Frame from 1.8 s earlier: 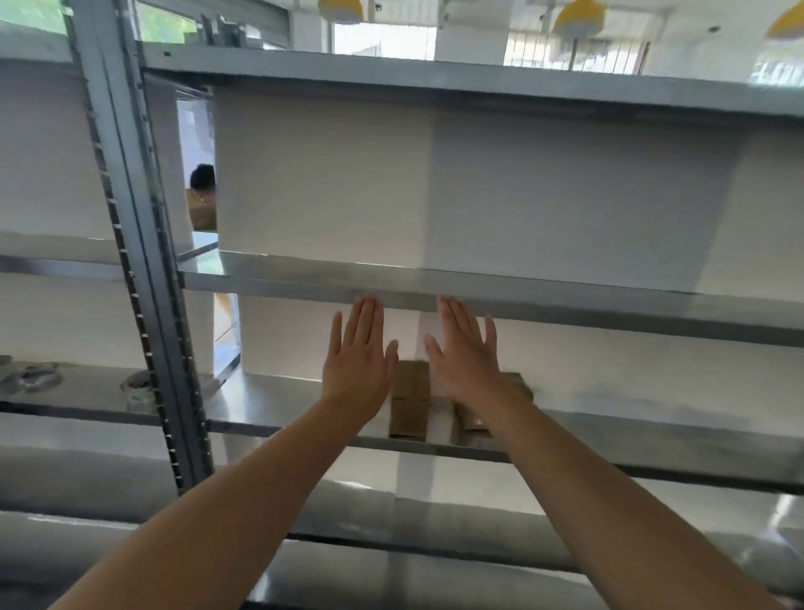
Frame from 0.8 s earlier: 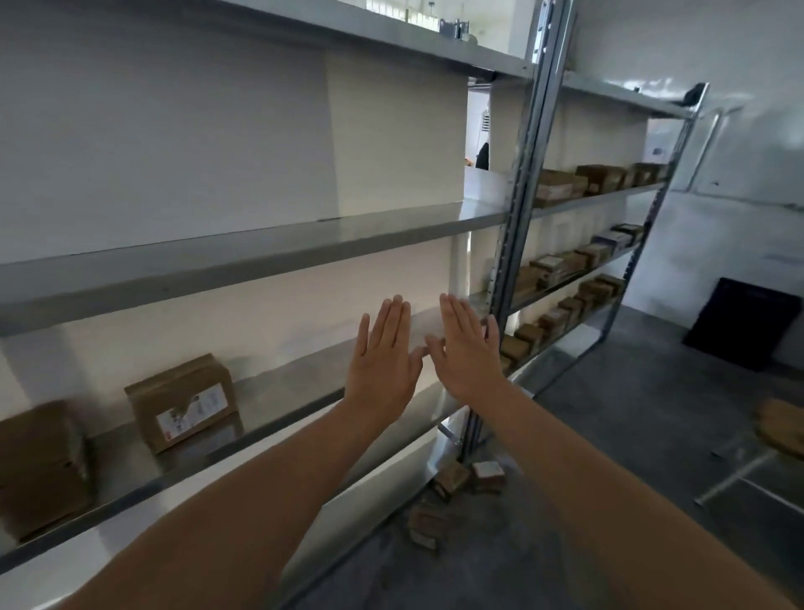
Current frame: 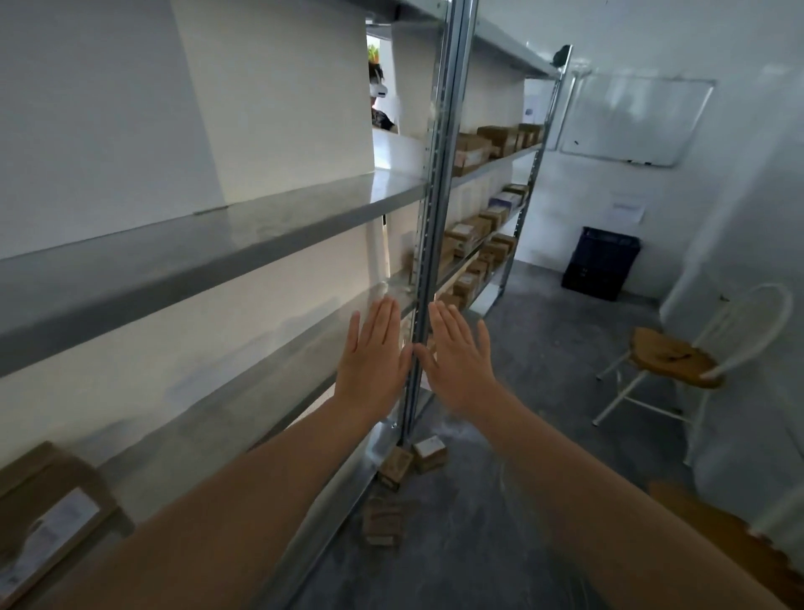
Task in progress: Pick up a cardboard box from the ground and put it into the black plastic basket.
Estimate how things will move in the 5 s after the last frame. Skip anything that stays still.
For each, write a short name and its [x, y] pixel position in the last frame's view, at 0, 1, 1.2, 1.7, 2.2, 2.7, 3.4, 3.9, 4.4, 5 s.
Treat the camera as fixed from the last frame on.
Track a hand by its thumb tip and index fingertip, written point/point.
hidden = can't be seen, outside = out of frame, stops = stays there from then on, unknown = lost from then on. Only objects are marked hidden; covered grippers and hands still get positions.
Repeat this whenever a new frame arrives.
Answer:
left hand: [411, 339]/[393, 302] [494, 300]/[475, 266] [527, 295]/[509, 265] [563, 300]/[545, 271] [522, 276]/[514, 245] [472, 274]/[467, 254] [489, 268]/[478, 248] [500, 272]/[487, 256] [473, 294]/[457, 281] [446, 289]/[431, 276]
right hand: [419, 339]/[436, 301] [499, 293]/[507, 265] [527, 300]/[530, 271] [562, 302]/[569, 279] [524, 277]/[539, 260] [490, 285]/[502, 269] [501, 271]/[508, 257] [504, 278]/[506, 266] [481, 299]/[481, 287] [457, 291]/[457, 281]

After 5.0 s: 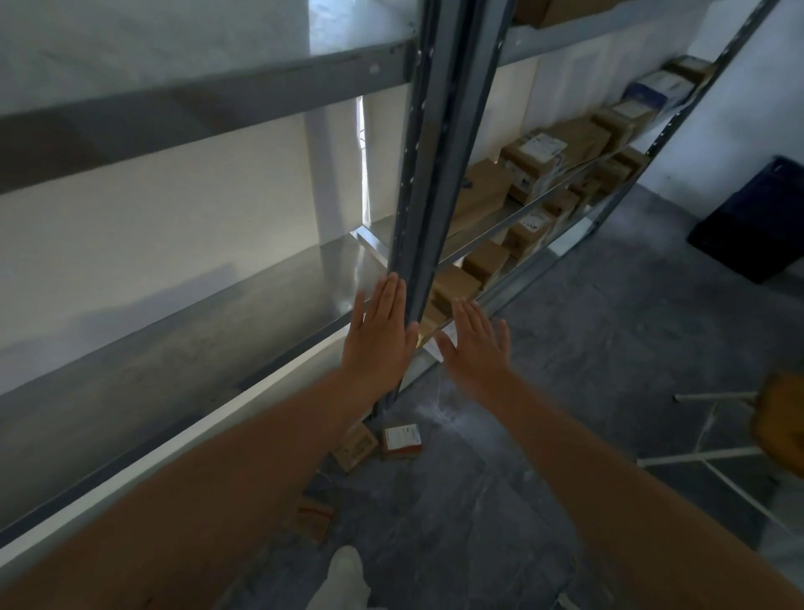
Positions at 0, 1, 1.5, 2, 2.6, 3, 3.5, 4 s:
small cardboard box with white label and red stripe: [402, 440] [402, 440] [402, 440] [402, 440] [401, 440] [417, 427] [440, 385] [414, 362]
left hand: [416, 318]/[398, 278] [398, 345]/[377, 325] [396, 411]/[391, 416] [388, 452]/[388, 448] [390, 449]/[389, 444] [398, 435]/[405, 431] [428, 411]/[397, 390] [402, 382]/[385, 376]
right hand: [440, 328]/[456, 296] [444, 331]/[445, 307] [463, 365]/[469, 347] [449, 411]/[454, 397] [419, 441]/[416, 440] [436, 432]/[433, 425] [468, 375]/[456, 360] [449, 342]/[424, 330]

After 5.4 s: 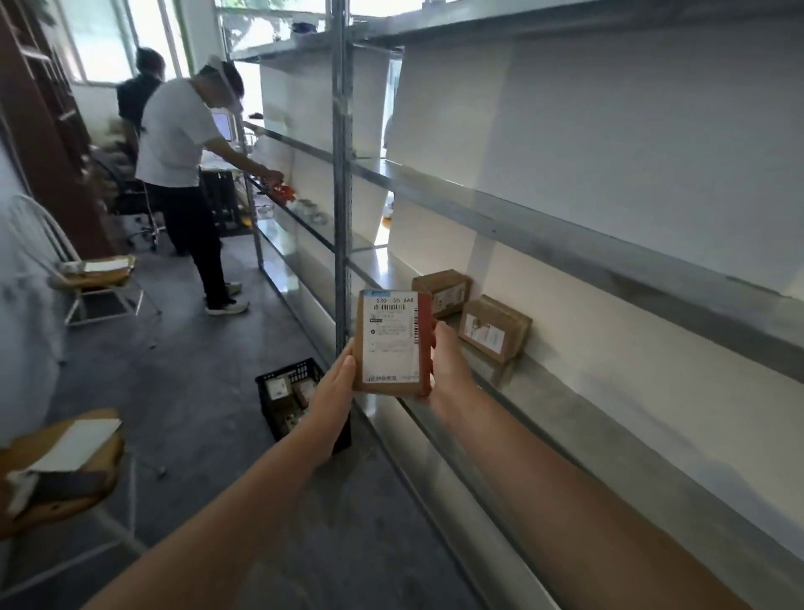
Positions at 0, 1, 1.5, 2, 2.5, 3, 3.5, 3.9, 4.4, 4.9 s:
small cardboard box with white label and red stripe: [393, 342] [306, 340] [232, 332] [220, 335] [235, 320] [284, 306] [306, 313] [276, 298] [240, 295] [241, 275]
left hand: [355, 354]/[364, 336] [276, 344]/[280, 331] [198, 337]/[219, 332] [191, 341]/[204, 330] [204, 330]/[213, 319] [253, 316]/[260, 310] [281, 326]/[284, 320] [255, 317]/[261, 304] [221, 316]/[228, 301] [220, 290]/[225, 277]
right hand: [437, 322]/[404, 341] [336, 321]/[321, 317] [271, 312]/[251, 319] [257, 318]/[237, 328] [265, 306]/[248, 317] [308, 295]/[295, 303] [328, 304]/[313, 312] [304, 293]/[292, 296] [267, 289]/[256, 295] [264, 267]/[258, 275]

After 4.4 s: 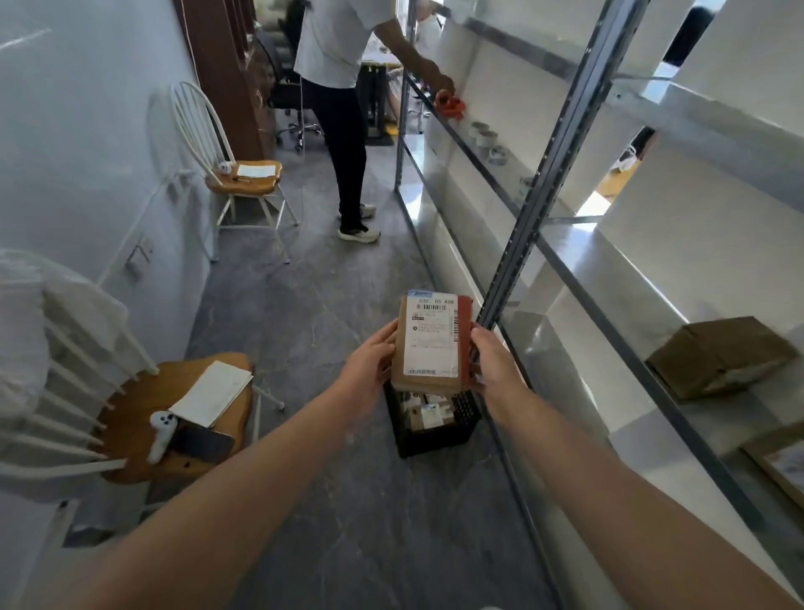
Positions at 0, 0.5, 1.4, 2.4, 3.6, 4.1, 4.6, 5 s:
small cardboard box with white label and red stripe: [432, 341] [435, 298] [513, 287] [482, 259] [441, 250] [450, 225] [460, 228] [463, 216]
left hand: [391, 355]/[402, 326] [395, 309]/[404, 285] [483, 311]/[480, 284] [450, 278]/[455, 256] [418, 265]/[418, 248] [429, 239]/[430, 222] [442, 238]/[441, 222] [444, 225]/[446, 213]
right hand: [470, 330]/[450, 334] [470, 285]/[452, 289] [539, 275]/[518, 282] [513, 246]/[499, 245] [462, 239]/[455, 239] [465, 217]/[456, 216] [474, 222]/[465, 221] [479, 211]/[472, 213]

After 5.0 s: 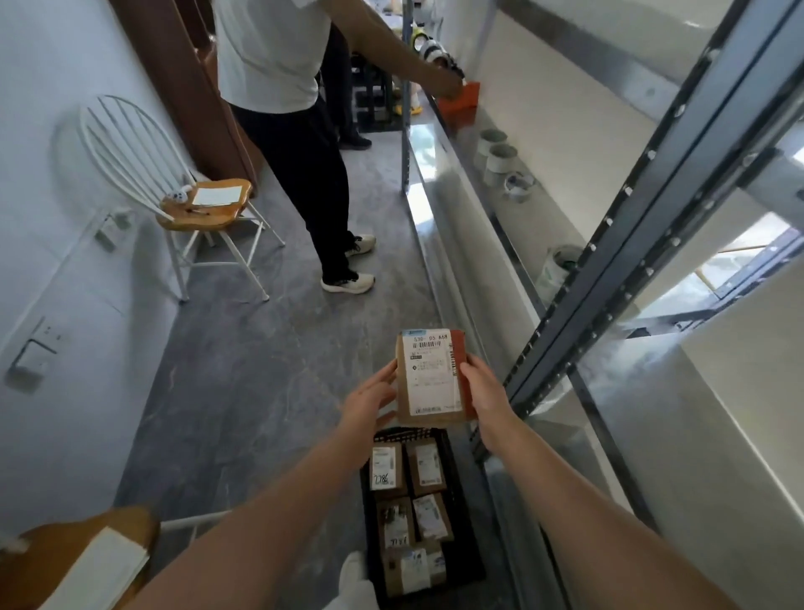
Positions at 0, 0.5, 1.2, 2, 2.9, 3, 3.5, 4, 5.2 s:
small cardboard box with white label and red stripe: [433, 376] [401, 368] [427, 452] [424, 451] [426, 455] [426, 455] [426, 455] [426, 455] hidden
left hand: [397, 395]/[403, 365] [368, 384]/[377, 356] [402, 464]/[407, 444] [418, 464]/[419, 447] [427, 387]/[417, 368] [434, 357]/[425, 335] [485, 194]/[465, 137] [484, 200]/[476, 128] unknown
right hand: [463, 365]/[453, 357] [422, 359]/[418, 351] [437, 457]/[438, 442] [423, 457]/[441, 444] [440, 382]/[452, 354] [446, 355]/[459, 325] [508, 200]/[539, 136] [526, 209]/[582, 132] unknown

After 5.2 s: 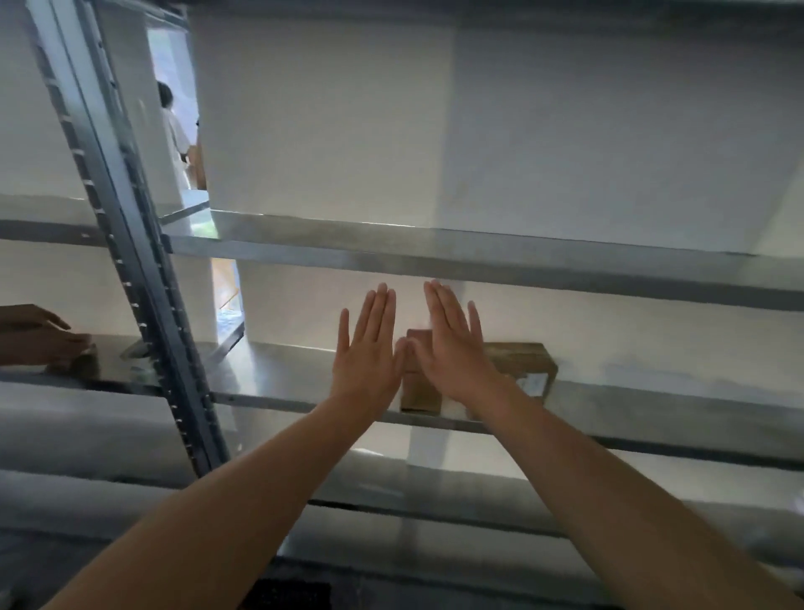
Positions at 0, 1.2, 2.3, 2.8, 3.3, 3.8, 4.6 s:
left hand: [407, 335]/[387, 294] outside outside outside outside outside outside
right hand: [409, 333]/[428, 283] outside outside outside outside outside outside

